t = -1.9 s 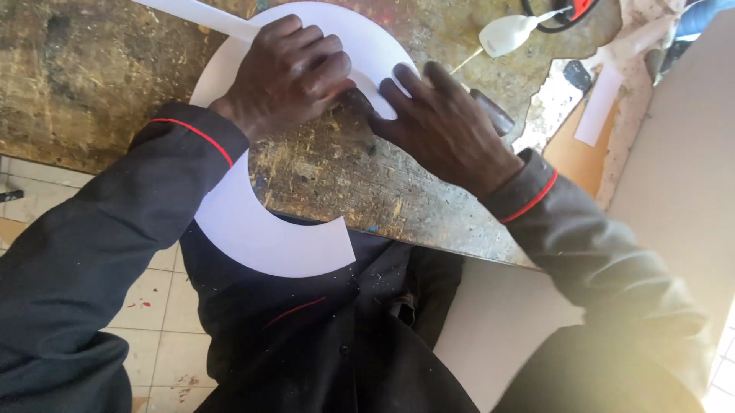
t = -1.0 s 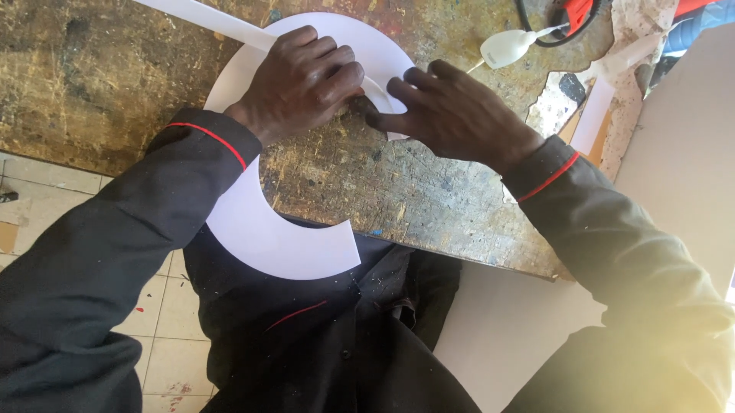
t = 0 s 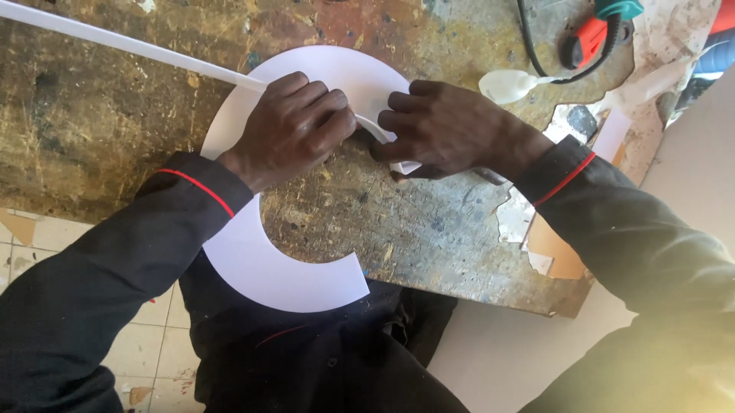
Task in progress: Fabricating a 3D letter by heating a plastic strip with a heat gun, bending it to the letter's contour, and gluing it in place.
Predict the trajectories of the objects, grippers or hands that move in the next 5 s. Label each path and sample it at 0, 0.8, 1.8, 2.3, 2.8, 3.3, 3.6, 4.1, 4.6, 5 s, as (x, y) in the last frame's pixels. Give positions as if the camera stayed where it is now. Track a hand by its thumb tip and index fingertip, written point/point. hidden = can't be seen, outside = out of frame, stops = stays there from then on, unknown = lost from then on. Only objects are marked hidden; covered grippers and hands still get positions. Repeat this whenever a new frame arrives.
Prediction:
white C-shaped letter face: (227, 178) (228, 185) (232, 177) (229, 181) (230, 178) (233, 176) (230, 179) (234, 167) (234, 155) (234, 151)
long white plastic strip: (184, 62) (184, 65) (182, 62) (179, 64) (187, 65) (190, 65) (184, 59) (201, 61) (188, 53) (190, 53)
dark-handled hand tool: (491, 176) (491, 176) (491, 176) (491, 176) (491, 176) (491, 176) (491, 176) (491, 176) (508, 158) (500, 151)
left hand: (344, 99)/(334, 123) (365, 115)/(339, 117) (350, 101)/(339, 121) (338, 104)/(338, 121) (362, 112)/(342, 120) (358, 109)/(338, 122) (369, 117)/(340, 119) (360, 148)/(344, 148) (353, 150)/(342, 147) (354, 151)/(343, 147)
right hand: (398, 185)/(384, 146) (382, 156)/(412, 106) (384, 149)/(405, 94) (357, 154)/(401, 90) (376, 155)/(403, 101) (378, 153)/(407, 92) (378, 154)/(412, 101) (389, 178)/(411, 145) (485, 180)/(463, 168) (475, 188)/(479, 173)

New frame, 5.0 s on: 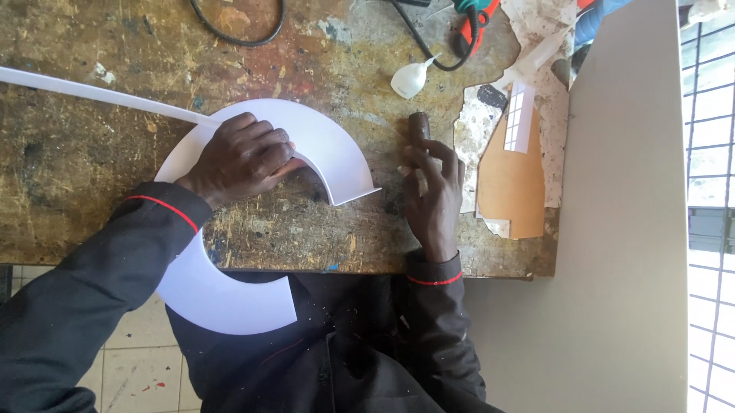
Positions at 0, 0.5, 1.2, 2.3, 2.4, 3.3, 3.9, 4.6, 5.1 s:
white C-shaped letter face: (193, 178) (195, 178) (194, 166) (179, 166) (184, 165) (177, 168) (183, 168) (181, 170) (167, 175)
long white plastic strip: (144, 104) (138, 103) (145, 85) (142, 75) (145, 77) (109, 101) (106, 98) (85, 93) (34, 82)
dark-handled hand tool: (419, 133) (480, 131) (480, 131) (480, 131) (480, 131) (480, 131) (471, 136) (470, 129) (532, 179)
left hand: (300, 162)/(286, 157) (298, 160)/(286, 155) (306, 161)/(296, 155) (293, 156)/(303, 159) (295, 157)/(302, 155) (265, 147)/(258, 130) stops
right hand: (408, 168)/(405, 154) (421, 159)/(411, 138) (361, 196)/(349, 166) (313, 171)/(331, 145) (316, 171)/(334, 147) (314, 171)/(332, 144) (471, 149)/(474, 119) (457, 131)/(477, 121) (543, 185)/(533, 171)

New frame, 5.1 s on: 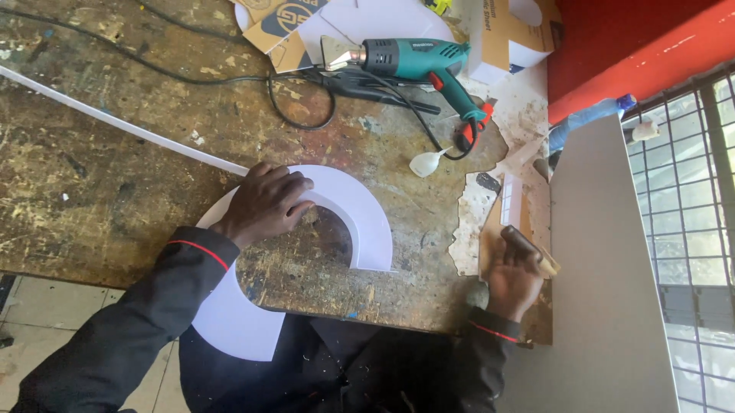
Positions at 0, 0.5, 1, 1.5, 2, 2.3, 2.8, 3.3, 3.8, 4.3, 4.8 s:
dark-handled hand tool: (527, 249) (471, 211) (480, 212) (490, 219) (488, 220) (506, 229) (519, 241) (555, 275) hidden hidden hidden
thin wooden stick: hidden hidden hidden hidden hidden hidden hidden hidden hidden (410, 200) (476, 128)
right hand: (537, 254)/(528, 242) (483, 215)/(486, 202) (467, 214)/(489, 200) (481, 215)/(500, 205) (482, 218)/(506, 209) (503, 229)/(513, 222) (523, 245)/(517, 237) (565, 274)/(557, 266) (397, 214)/(381, 188) (437, 221)/(427, 207) (481, 133)/(481, 120)

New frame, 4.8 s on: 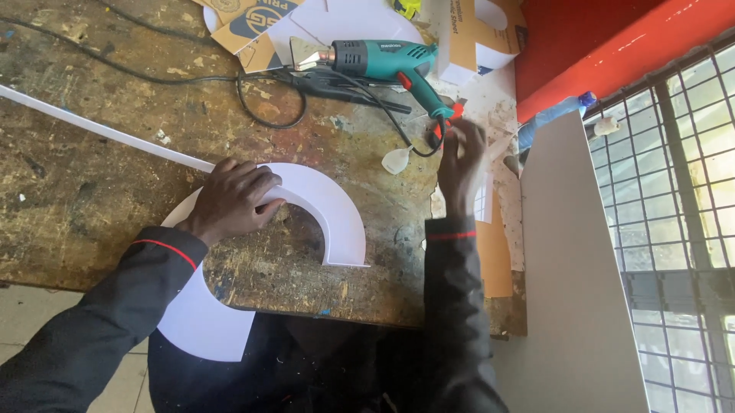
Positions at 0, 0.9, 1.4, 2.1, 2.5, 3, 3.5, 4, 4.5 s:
long white plastic strip: (132, 141) (96, 123) (124, 127) (135, 127) (137, 128) (176, 144) (155, 135) (134, 125) (136, 122)
teal heat gun: (386, 61) (542, 62) (465, 163) (421, 134) (419, 139) (419, 139) (419, 139) (411, 138) (407, 136)
small white glue bottle: (396, 161) (396, 161) (396, 161) (396, 161) (380, 182) (476, 175) (475, 174) (467, 172) (467, 172)
thin wooden stick: (442, 124) (423, 119) stops
left hand: (280, 199)/(277, 185) (284, 200)/(277, 185) (281, 204)/(274, 187) (278, 204)/(275, 186) (278, 206)/(277, 187) (275, 205)/(274, 183) (276, 204)/(272, 189) (273, 203)/(274, 180) (269, 189)/(264, 175)
right hand: (447, 129)/(447, 117) (486, 120)/(517, 108) (446, 212)/(462, 196) (429, 181)/(442, 164) (380, 204)/(363, 174) (471, 175)/(469, 165) (480, 174)/(498, 166) (414, 170)/(438, 163) (415, 165)/(438, 168)

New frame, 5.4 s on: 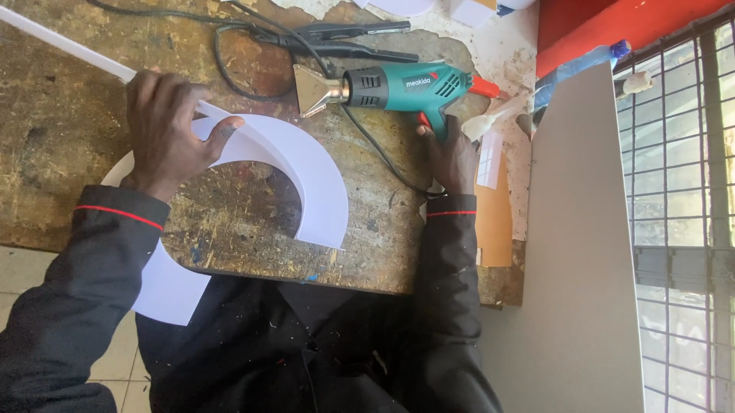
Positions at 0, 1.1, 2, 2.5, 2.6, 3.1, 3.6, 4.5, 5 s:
white C-shaped letter face: (170, 170) (192, 204) (188, 193) (149, 166) (148, 166) (149, 163) stops
long white plastic strip: (86, 55) (80, 131) (94, 197) (74, 137) (73, 138) (74, 136) (80, 135) (85, 134) (84, 142)
teal heat gun: (409, 87) (425, 116) (415, 148) (379, 170) (389, 165) (432, 131) (456, 100) (415, 101) (416, 100)
left hand: (242, 121)/(204, 104) (244, 142)/(213, 131) (239, 197)/(214, 166) (203, 157)/(201, 136) (204, 156)/(203, 135) (209, 155)/(208, 132) (209, 156)/(206, 132) (209, 153)/(204, 131) (215, 153)/(206, 132)
right hand: (421, 126)/(442, 127) (391, 180)/(403, 172) (365, 218)/(408, 193) (340, 241)/(372, 209) (358, 235)/(379, 208) (430, 206)/(442, 172) (460, 149)/(479, 119) (435, 135)/(451, 121) (436, 143)/(448, 131)

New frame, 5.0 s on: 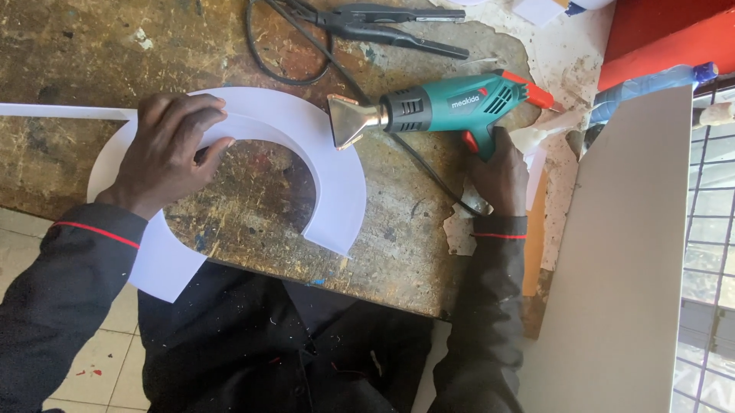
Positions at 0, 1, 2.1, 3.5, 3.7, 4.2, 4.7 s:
white C-shaped letter face: (161, 140) (178, 129) (186, 135) (170, 135) (174, 131) stops
long white plastic strip: (86, 112) (118, 113) (223, 122) (103, 110) (109, 109) stops
teal heat gun: (455, 103) (471, 84) stops
brown backing paper piece: (534, 235) (534, 235) (547, 251) (484, 232) (542, 235) (525, 222) (525, 222)
small white rectangular offcut: (534, 178) (534, 178) (578, 197) (387, 213) (387, 213) (398, 199) (440, 213)
right hand: (470, 154)/(486, 141) (475, 114)/(490, 135) (558, 282)/(585, 271) (513, 272)/(525, 262) (543, 282)/(563, 266) (355, 238)/(357, 204) (432, 240)/(432, 232)

